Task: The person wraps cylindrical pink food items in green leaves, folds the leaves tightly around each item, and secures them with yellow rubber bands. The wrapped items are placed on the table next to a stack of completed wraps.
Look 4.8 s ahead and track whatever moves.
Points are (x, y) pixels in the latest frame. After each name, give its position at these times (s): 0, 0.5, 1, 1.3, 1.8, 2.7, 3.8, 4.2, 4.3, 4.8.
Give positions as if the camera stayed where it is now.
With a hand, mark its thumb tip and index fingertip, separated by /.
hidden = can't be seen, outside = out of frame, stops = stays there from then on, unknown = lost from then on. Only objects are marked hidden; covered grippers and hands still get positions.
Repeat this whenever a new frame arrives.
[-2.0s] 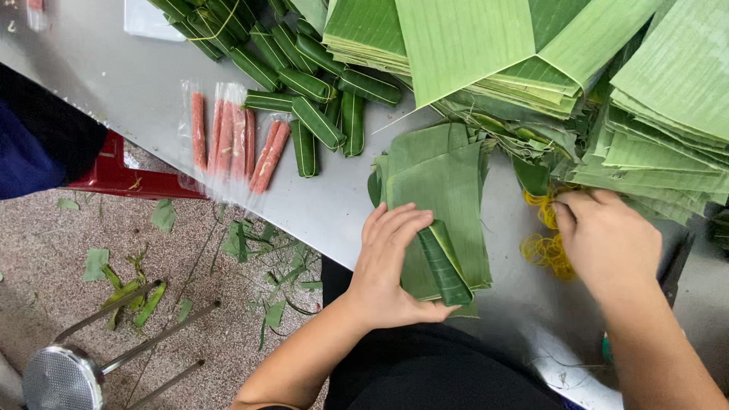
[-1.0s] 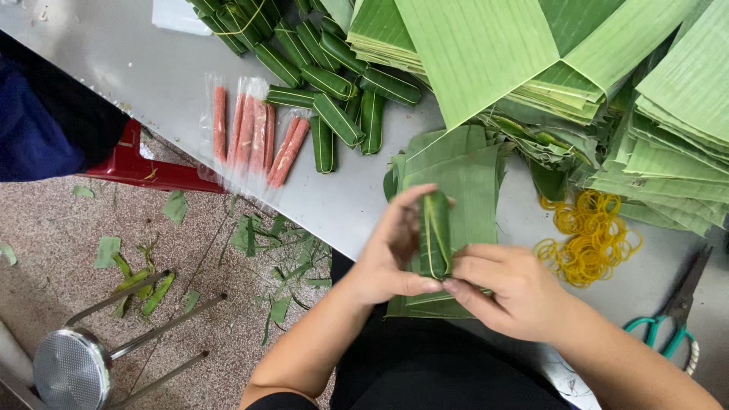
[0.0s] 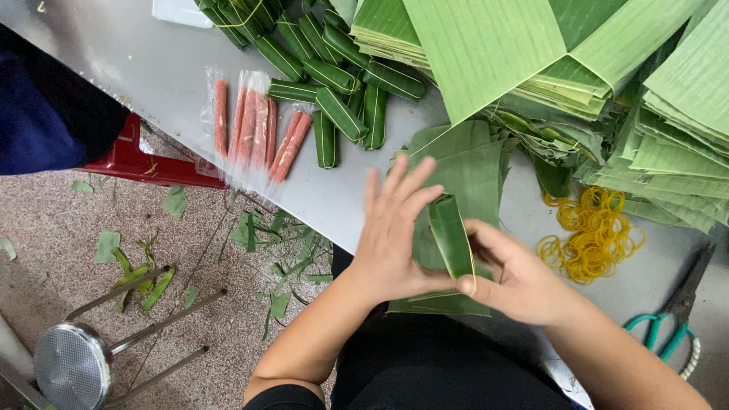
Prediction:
rolled green leaf parcel: (451, 237) (424, 275) (278, 32) stops
wide pale banana leaf piece: (484, 50) (484, 50) (463, 47) (367, 96) (246, 158) (127, 252) (430, 184) (492, 235) (471, 274) (451, 312)
narrow pale banana leaf strip: (632, 36) (632, 36) (645, 26) (489, 54) (506, 84) (45, 203) hidden hidden hidden hidden
left hand: (460, 279)/(439, 189) (414, 321)/(441, 220) (364, 157)/(330, 109) (365, 164)/(383, 130) (273, 173)/(283, 153) (139, 272)/(147, 233) (437, 242)/(452, 219) (464, 252)/(477, 243) (418, 209)/(452, 209) (471, 292)/(455, 286)
right hand: (467, 286)/(450, 235) (489, 229)/(470, 222) (497, 83)/(543, 11) (488, 169)/(487, 124) (592, 153)/(592, 118) (447, 281)/(405, 242) (434, 245)/(476, 165) (523, 200)/(518, 171) (475, 301)/(450, 266) (457, 279)/(478, 259)

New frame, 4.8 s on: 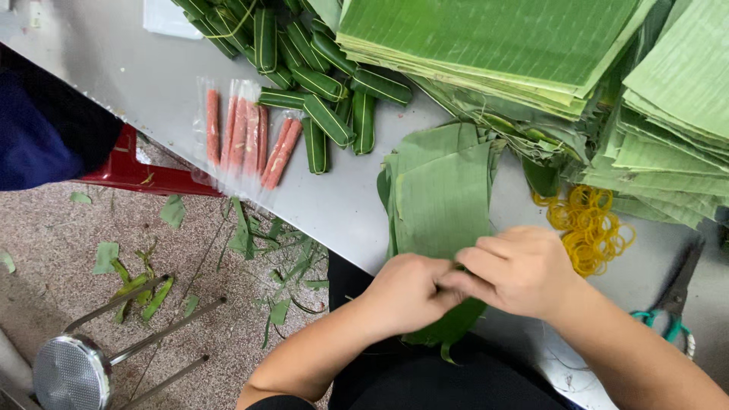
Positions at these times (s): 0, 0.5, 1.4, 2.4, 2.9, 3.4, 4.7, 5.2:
rolled green leaf parcel: hidden hidden hidden hidden hidden (438, 233) (433, 230) (428, 202)
wide pale banana leaf piece: (447, 313) (470, 257) (434, 214) (434, 214) (436, 209) (435, 201) (447, 202) hidden
pink meat stick in plastic: (276, 150) (276, 150) (284, 137) (435, 239) (439, 243) hidden hidden hidden
left hand: (466, 293)/(450, 287) (416, 281)/(387, 295) (299, 161)/(288, 148) (403, 237)/(402, 242) (428, 273)/(429, 240) (428, 247)/(427, 225) (430, 231)/(427, 217) (423, 213)/(418, 198)
right hand: (451, 281)/(472, 260) (503, 234)/(483, 231) (435, 261)/(412, 236) (465, 245)/(481, 257) (452, 275)/(448, 242) (451, 246)/(449, 223) (446, 252)/(441, 225) (436, 225)/(435, 205)

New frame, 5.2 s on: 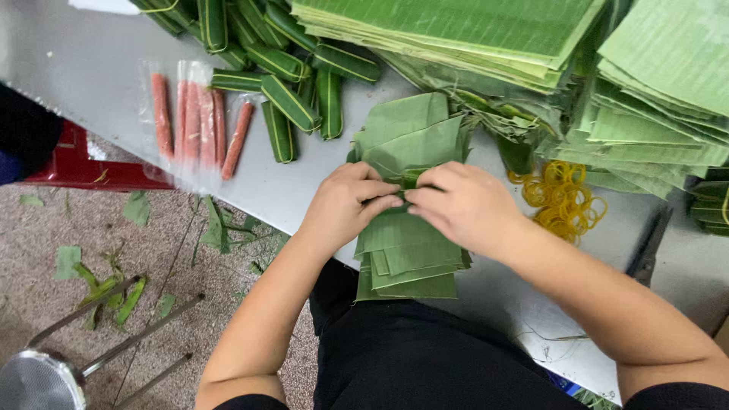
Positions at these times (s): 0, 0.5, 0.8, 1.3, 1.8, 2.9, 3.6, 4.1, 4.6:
rolled green leaf parcel: (404, 191) (402, 172) (403, 161) (425, 253) (429, 263) (428, 285) (443, 280) (449, 281) (432, 275)
left hand: (400, 203)/(395, 188) (400, 184)/(393, 161) (400, 180)/(395, 146) (423, 254)/(429, 215) (434, 287)/(421, 206) (402, 283)/(452, 250) (432, 308)/(443, 235) (452, 316)/(449, 240) (440, 323)/(429, 225)
right hand: (414, 215)/(412, 194) (420, 186)/(413, 163) (415, 178)/(412, 143) (441, 236)/(422, 197) (441, 304)/(429, 234) (423, 287)/(417, 268) (448, 250)/(433, 248) (479, 245)/(448, 241) (555, 203)/(560, 201)

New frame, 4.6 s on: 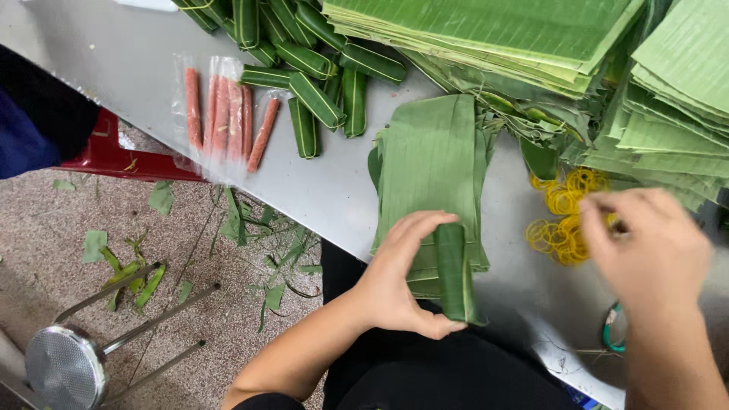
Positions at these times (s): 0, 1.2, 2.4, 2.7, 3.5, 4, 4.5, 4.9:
rolled green leaf parcel: (452, 273) (391, 232) (393, 250) (277, 20) stops
large dark green banana leaf: (478, 25) (478, 25) (478, 25) (478, 25) (498, 36) (540, 13) (527, 25) (527, 25)
torn green banana leaf piece: hidden hidden hidden hidden (375, 58) (96, 179) (434, 189) (377, 191)
yellow rubber band: (609, 221) (432, 249) (411, 224) hidden hidden hidden hidden hidden
left hand: (454, 323)/(447, 223) (423, 266)/(365, 182) (401, 297)/(406, 189) (345, 161)/(280, 102) (278, 96)/(349, 77) (178, 212)/(175, 157) (406, 202)/(424, 203) (371, 190)/(384, 211)
right hand: (578, 206)/(583, 204) (525, 284)/(483, 287) (447, 218)/(436, 218) (470, 83)/(475, 66) (500, 114)/(494, 117) (500, 59)/(481, 27) (449, 201)/(434, 193) (554, 221)/(528, 218)

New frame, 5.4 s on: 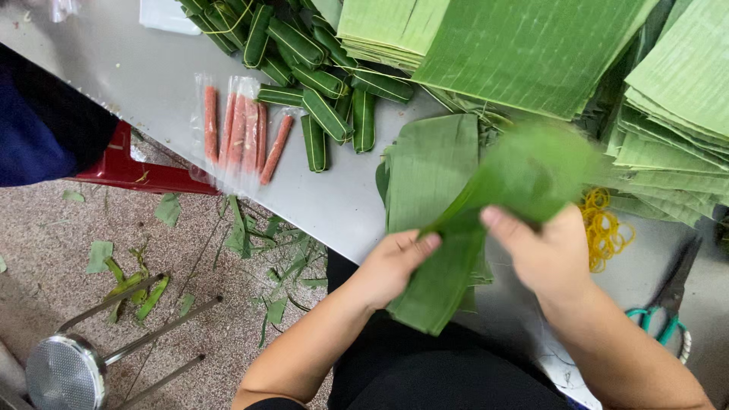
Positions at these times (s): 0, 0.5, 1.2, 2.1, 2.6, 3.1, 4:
rolled green leaf parcel: hidden hidden hidden hidden hidden (440, 210) (437, 163)
pink meat stick in plastic: (276, 149) (276, 149) (296, 136) (439, 220) (444, 219) hidden hidden
torn green banana leaf piece: (478, 222) (433, 313) (439, 198) (437, 199) (438, 192) (438, 180) hidden
left hand: (440, 237)/(455, 249) (453, 280)/(449, 274) (299, 150)/(281, 123) (407, 221)/(401, 225) (423, 251)/(430, 219) (433, 210)/(431, 197) (431, 194)/(436, 177)
right hand: (488, 210)/(488, 189) (447, 269)/(466, 257) (437, 241)/(417, 216) (465, 228)/(483, 238) (457, 245)/(448, 223) (449, 227)/(451, 208) (455, 179)/(444, 152)

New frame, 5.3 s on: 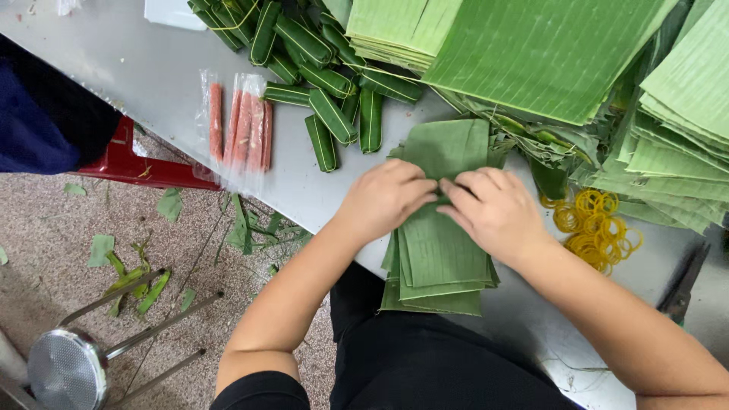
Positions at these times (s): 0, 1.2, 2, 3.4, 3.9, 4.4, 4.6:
rolled green leaf parcel: (439, 190) (427, 217) (450, 267) (481, 289) (480, 275) (469, 283) (447, 263)
yellow rubber band: hidden hidden hidden hidden hidden (496, 251) (474, 253)
left hand: (431, 205)/(432, 186) (443, 226)/(437, 202) (455, 289)/(459, 228) (477, 328)/(479, 246) (470, 310)/(476, 237) (464, 325)/(462, 235) (447, 328)/(465, 217)
right hand: (444, 210)/(444, 185) (447, 255)/(448, 215) (454, 301)/(449, 241) (499, 255)/(478, 249) (597, 221)/(601, 222) (513, 259)/(510, 243) (477, 263)/(476, 255)

